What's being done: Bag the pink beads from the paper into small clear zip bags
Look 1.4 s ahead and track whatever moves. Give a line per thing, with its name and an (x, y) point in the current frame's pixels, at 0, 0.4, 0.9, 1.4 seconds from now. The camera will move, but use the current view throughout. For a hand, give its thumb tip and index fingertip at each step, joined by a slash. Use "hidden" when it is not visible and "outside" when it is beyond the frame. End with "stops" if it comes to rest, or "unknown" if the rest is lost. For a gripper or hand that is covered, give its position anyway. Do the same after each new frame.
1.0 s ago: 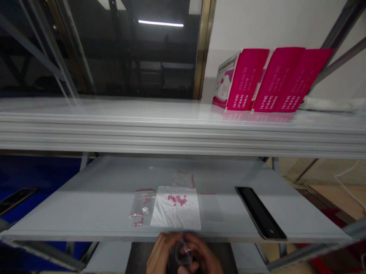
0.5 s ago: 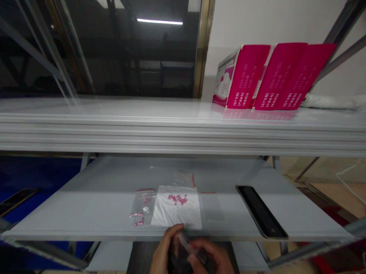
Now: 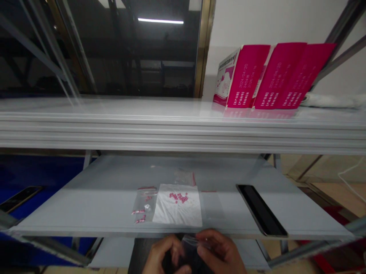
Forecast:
small clear zip bag: (193, 251) (187, 248) stops
left hand: (188, 268)/(184, 255) (177, 240)/(176, 252) (177, 233)/(176, 244) (174, 228)/(172, 240)
right hand: (196, 249)/(194, 241) (194, 248)/(192, 236) (195, 233)/(196, 241) (194, 231)/(196, 239)

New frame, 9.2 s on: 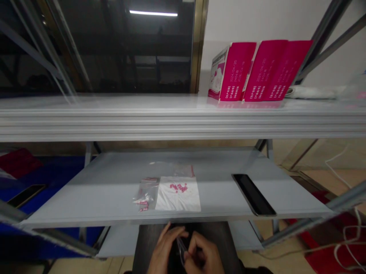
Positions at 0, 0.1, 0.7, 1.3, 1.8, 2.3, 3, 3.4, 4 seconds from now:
small clear zip bag: (182, 251) (180, 253) (176, 235) (178, 228) (177, 224) (176, 223) (178, 223) stops
left hand: (183, 260)/(183, 233) (183, 259)/(182, 231) (180, 239)/(179, 223) (182, 229)/(180, 214) (182, 223)/(180, 210) (181, 222)/(180, 211) (183, 222)/(182, 210) stops
right hand: (186, 252)/(190, 259) (187, 250)/(192, 256) (189, 206)/(190, 215) (187, 182)/(185, 185) (187, 190)/(183, 192) (189, 186)/(186, 189) (190, 185)/(186, 186) (186, 185)/(184, 187) (188, 186)/(186, 188)

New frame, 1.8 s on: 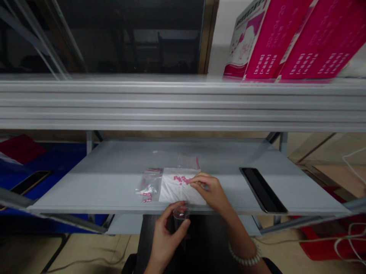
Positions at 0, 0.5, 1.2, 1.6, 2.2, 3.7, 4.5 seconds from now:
small clear zip bag: (181, 218) (180, 218) (182, 218) (182, 217) (183, 218) (173, 236) (183, 224)
left hand: (186, 218)/(184, 205) (185, 217)/(183, 205) (187, 217)/(186, 205) (187, 217)/(186, 205) (188, 217)/(187, 203) (179, 238)/(177, 219) (191, 226)/(189, 208)
right hand: (191, 184)/(188, 186) (193, 178)/(190, 182) (194, 178)/(190, 179) (190, 178)/(187, 180) (193, 180)/(191, 182) outside (186, 218)/(183, 222)

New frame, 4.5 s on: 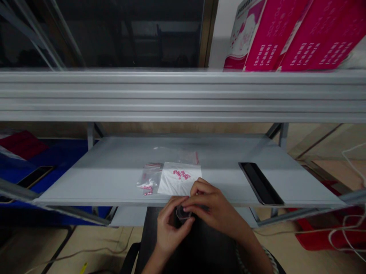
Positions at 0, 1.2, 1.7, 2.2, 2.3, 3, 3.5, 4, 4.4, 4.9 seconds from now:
small clear zip bag: (183, 215) (183, 208) (183, 211) (188, 214) (188, 211) (182, 202) (176, 205) (145, 185) (148, 176) (149, 177)
left hand: (191, 216)/(188, 200) (187, 208)/(186, 195) (189, 208)/(188, 195) (182, 206)/(182, 205) (181, 205)/(180, 209) (177, 207)/(178, 193) (171, 202)/(175, 206) (142, 175)/(143, 176) (146, 161)/(147, 159) (166, 160)/(171, 154)
right hand: (186, 209)/(182, 212) (192, 176)/(192, 178) (187, 204)/(185, 203) (194, 208)/(194, 207) (194, 205)/(196, 203) (192, 200)/(203, 204) (182, 201)/(192, 206) (153, 176)/(155, 174) (162, 163)/(158, 160) (203, 161)/(195, 157)

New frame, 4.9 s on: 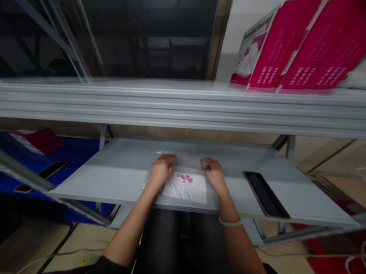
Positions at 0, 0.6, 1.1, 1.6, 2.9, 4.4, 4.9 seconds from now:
small clear zip bag: (192, 162) (194, 164) (195, 197) (187, 207) (180, 211) (184, 206) (184, 205)
left hand: (172, 163)/(176, 158) (192, 161)/(190, 159) (186, 199)/(191, 191) (189, 209)/(184, 223) (185, 214)/(181, 198) (189, 206)/(186, 195) (190, 206)/(187, 195)
right hand: (207, 167)/(200, 162) (205, 167)/(202, 164) (202, 193)/(201, 201) (183, 221)/(190, 228) (192, 198)/(197, 209) (195, 180)/(192, 182) (193, 180)/(191, 181)

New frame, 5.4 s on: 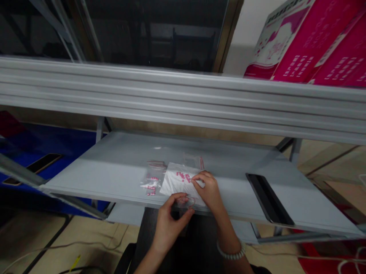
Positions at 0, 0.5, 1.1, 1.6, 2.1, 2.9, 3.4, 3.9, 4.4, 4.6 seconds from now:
small clear zip bag: (183, 208) (183, 208) (183, 207) (184, 208) (184, 209) (191, 225) (188, 216) (187, 211) (178, 209) (159, 204)
left hand: (190, 209)/(187, 197) (190, 209)/(187, 197) (190, 209)/(188, 198) (190, 210)/(188, 198) (190, 210)/(188, 198) (186, 205)/(185, 216) (178, 203)/(177, 215) (184, 209)/(191, 204) (171, 198)/(175, 206) (151, 193)/(156, 198)
right hand: (193, 179)/(192, 181) (195, 181)/(193, 183) (189, 194)/(187, 195) (192, 178)/(189, 180) (191, 196)/(187, 197) (200, 208)/(200, 213) (200, 202)/(209, 204) (197, 202)/(200, 206) (185, 202)/(182, 204) (163, 198)/(159, 194)

